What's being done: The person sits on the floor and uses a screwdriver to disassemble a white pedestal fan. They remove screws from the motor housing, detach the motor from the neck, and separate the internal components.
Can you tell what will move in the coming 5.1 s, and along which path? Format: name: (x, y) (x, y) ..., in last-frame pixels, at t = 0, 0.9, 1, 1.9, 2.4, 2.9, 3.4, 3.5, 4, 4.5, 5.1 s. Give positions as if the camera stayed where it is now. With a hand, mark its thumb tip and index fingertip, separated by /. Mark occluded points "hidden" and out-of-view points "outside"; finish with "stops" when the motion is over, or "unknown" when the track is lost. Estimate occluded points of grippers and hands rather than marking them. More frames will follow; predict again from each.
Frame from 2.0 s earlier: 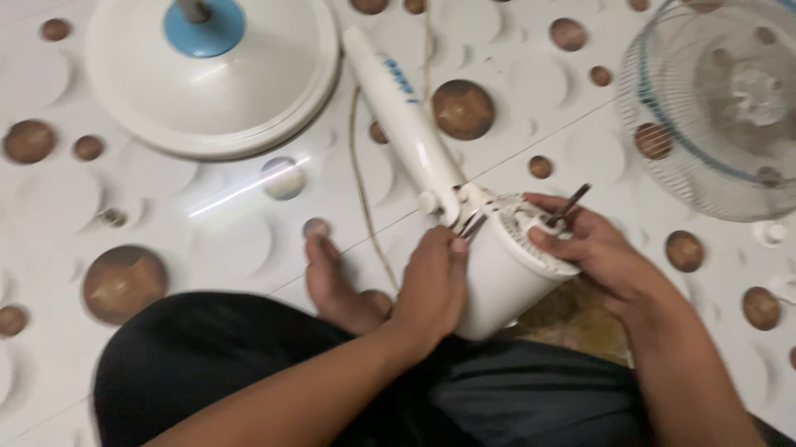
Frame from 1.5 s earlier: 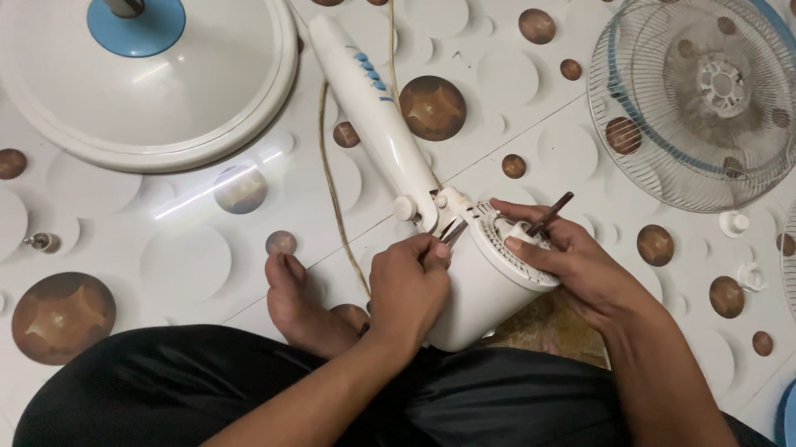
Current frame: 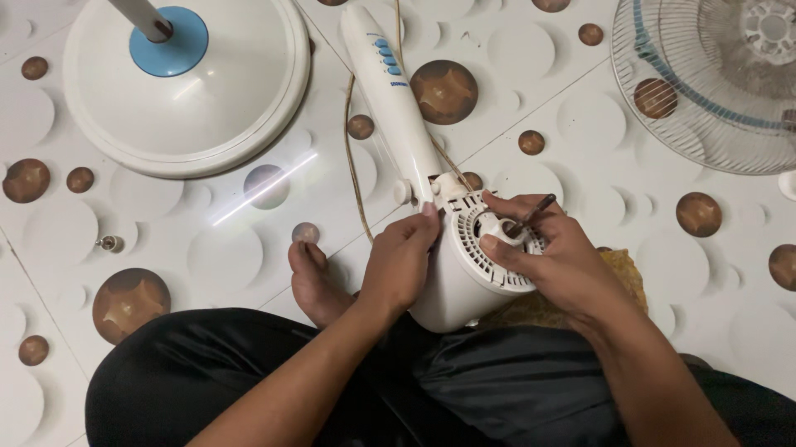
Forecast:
white fan motor head with control neck: (466, 242) (472, 245) (472, 246) (468, 239) (477, 235) (467, 240) (461, 239) (469, 230) (449, 245) (428, 255) (441, 254)
green-handled screwdriver: (439, 219) (438, 220) (438, 221) hidden hidden (386, 187) (360, 114) (358, 155) (313, 116) (314, 119) (399, 193)
left hand: (434, 204)/(440, 245) (464, 222)/(441, 253) (465, 221)/(437, 257) (439, 204)/(445, 231) (430, 202)/(423, 247) (424, 180)/(404, 214) (344, 95)/(383, 141) (326, 78)/(373, 123) (232, 19)/(332, 73) (256, 44)/(330, 74) (384, 224)/(416, 206)
right hand: (485, 244)/(482, 204) (485, 243)/(484, 204) (486, 243)/(484, 203) (487, 237)/(485, 202) (500, 232)/(498, 199) (478, 247)/(488, 209) (470, 260)/(490, 204) (468, 255)/(496, 197) (445, 280)/(472, 215) (424, 291)/(448, 228) (437, 283)/(451, 226)

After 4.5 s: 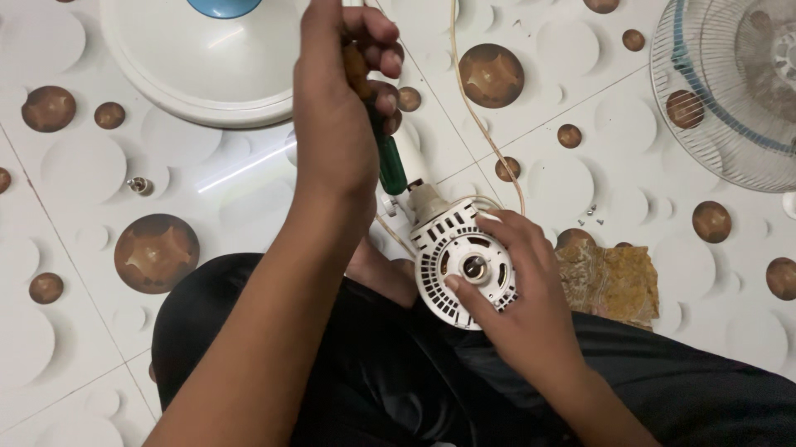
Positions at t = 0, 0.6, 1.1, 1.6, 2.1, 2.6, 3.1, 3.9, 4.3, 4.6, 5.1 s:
white fan motor head with control neck: (455, 246) (464, 246) (469, 243) (481, 252) (482, 249) (484, 252) (483, 253) (480, 253) (477, 254) (484, 260) (480, 268)
green-handled screwdriver: (364, 93) (425, 180) (423, 190) (443, 191) (443, 188) (442, 186) (442, 186) (454, 192) (452, 187) (458, 186) (459, 189)
left hand: (317, 3)/(385, 45) (407, 210)/(441, 194) (396, 211)/(456, 198) (426, 213)/(460, 196) (429, 212)/(460, 198) (432, 222)/(461, 204) (427, 223)/(460, 205) (431, 221)/(463, 209) (432, 226)/(459, 208) (428, 229)/(458, 209) (432, 234)/(454, 215)
right hand: (448, 282)/(478, 221) (461, 275)/(480, 218) (469, 270)/(499, 216) (484, 282)/(505, 243) (477, 285)/(507, 255) (481, 284)/(520, 241) (480, 283)/(516, 233) (476, 279)/(512, 222) (466, 312)/(523, 228) (472, 324)/(539, 239) (468, 330)/(539, 254)

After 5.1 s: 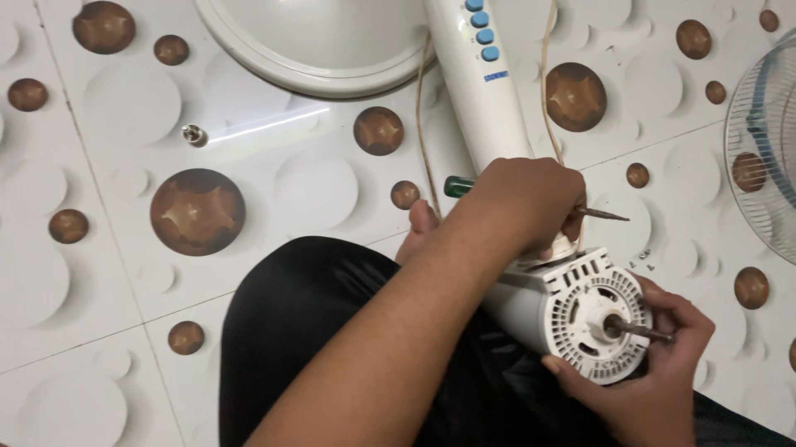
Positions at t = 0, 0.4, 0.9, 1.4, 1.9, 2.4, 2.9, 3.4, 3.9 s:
white fan motor head with control neck: (581, 294) (583, 292) (582, 290) (582, 287) (586, 286) (589, 288) (590, 288) (588, 286) (593, 283)
green-handled screwdriver: (577, 209) (576, 217) (569, 209) (572, 211) (572, 210) (566, 214) (562, 215) (567, 215) (569, 212)
left hand: (533, 247)/(561, 234) (536, 250)/(565, 237) (529, 245)/(559, 231) (533, 249)/(565, 235) (534, 244)/(562, 232) (541, 231)/(565, 236) (539, 232)/(565, 234) (538, 235)/(566, 235) (545, 223)/(571, 233)
right hand: (551, 354)/(652, 296) (543, 350)/(643, 286) (545, 353)/(649, 288) (543, 347)/(642, 280) (544, 348)/(651, 282) (546, 343)/(648, 285) (543, 349)/(664, 295) (538, 336)/(661, 292) (545, 335)/(676, 295)

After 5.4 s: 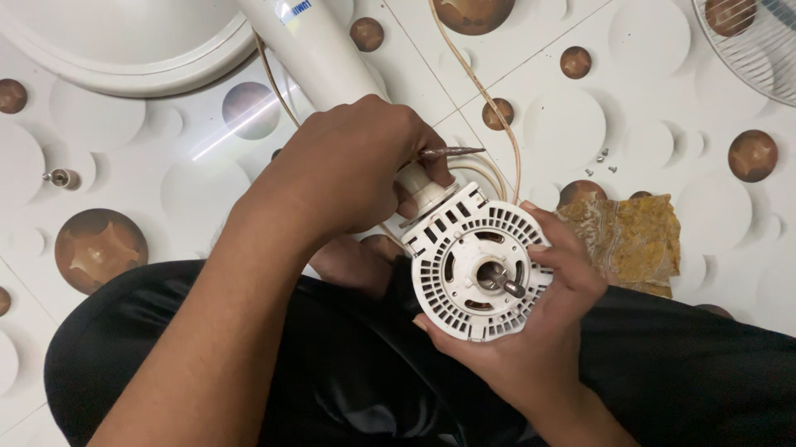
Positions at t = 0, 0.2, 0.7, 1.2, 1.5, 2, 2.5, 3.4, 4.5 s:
white fan motor head with control neck: (461, 242) (459, 240) (461, 234) (471, 235) (471, 224) (472, 223) (478, 226) (476, 232) (470, 238)
green-handled screwdriver: (420, 154) (419, 151) (403, 150) (422, 152) (420, 147) (416, 145) (420, 146) (417, 150) (421, 156)
left hand: (382, 188)/(429, 180) (387, 176)/(427, 177) (376, 176)/(419, 178) (387, 180)/(426, 173) (389, 168)/(434, 148) (387, 176)/(437, 149) (375, 176)/(435, 150) (378, 184)/(436, 161) (392, 215)/(422, 176)
right hand: (421, 314)/(535, 246) (420, 314)/(538, 245) (435, 308)/(555, 229) (447, 310)/(558, 223) (447, 310)/(584, 221) (443, 304)/(580, 223) (441, 303)/(577, 233) (454, 309)/(575, 226) (454, 320)/(566, 223)

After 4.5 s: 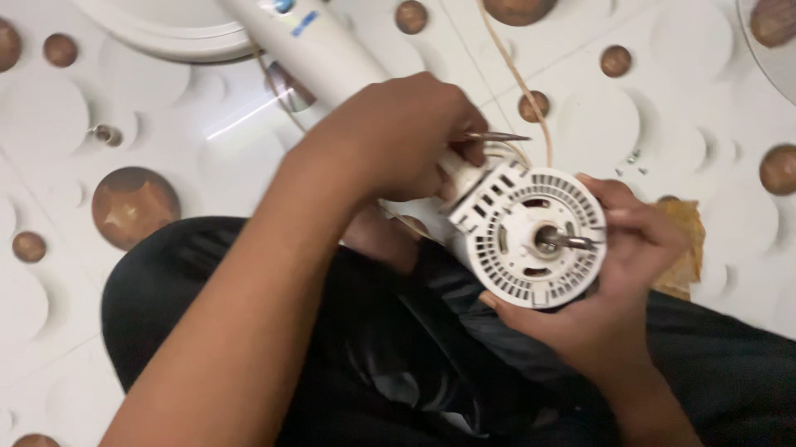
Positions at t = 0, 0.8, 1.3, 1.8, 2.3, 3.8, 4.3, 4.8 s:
white fan motor head with control neck: (507, 216) (518, 220) (517, 223) (518, 226) (518, 222) (485, 229) (462, 228) (477, 225)
green-handled screwdriver: (465, 135) (481, 141) (476, 142) (482, 146) (479, 145) (454, 153) (431, 150) (447, 142)
left hand: (431, 190)/(463, 155) (434, 196)/(461, 166) (441, 208)/(466, 168) (441, 202)/(465, 169) (435, 202)/(464, 164) (416, 183)/(444, 164) (396, 171)/(434, 148) (413, 174)/(444, 139)
right hand: (486, 293)/(608, 204) (504, 298)/(605, 209) (504, 304)/(580, 201) (491, 297)/(607, 216) (503, 302)/(579, 201) (491, 325)/(620, 204) (528, 336)/(626, 183) (575, 331)/(625, 179)

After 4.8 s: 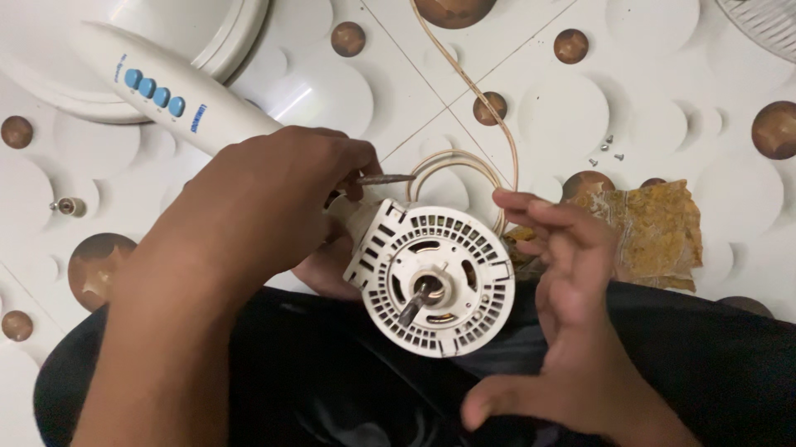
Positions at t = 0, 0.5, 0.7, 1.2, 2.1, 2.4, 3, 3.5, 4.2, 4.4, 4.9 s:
white fan motor head with control neck: (404, 263) (394, 264) (394, 264) (394, 264) (398, 266) (399, 265) (408, 256) (430, 277) (414, 264) (413, 262) (419, 251)
green-handled screwdriver: (356, 180) (306, 115) (391, 166) (566, 272) (532, 229) (528, 231) (541, 222) (588, 248) (553, 250) (550, 259) (556, 250)
left hand: (320, 224)/(355, 176) (335, 136)/(336, 97) (421, 222)/(426, 176) (589, 433)/(614, 204) (428, 379)/(474, 219) (426, 377)/(461, 221) (431, 388)/(453, 209) (433, 400)/(443, 180) (406, 378)/(436, 218) (404, 382)/(426, 202) (379, 371)/(383, 178)
right hand: (474, 405)/(541, 200) (621, 223)/(595, 194) (601, 277)/(579, 233) (582, 308)/(552, 292) (497, 289)/(485, 234) (490, 275)/(482, 230) (506, 279)/(494, 230) (535, 263)/(517, 221) (524, 292)/(500, 221) (479, 344)/(495, 220) (494, 325)/(505, 206)

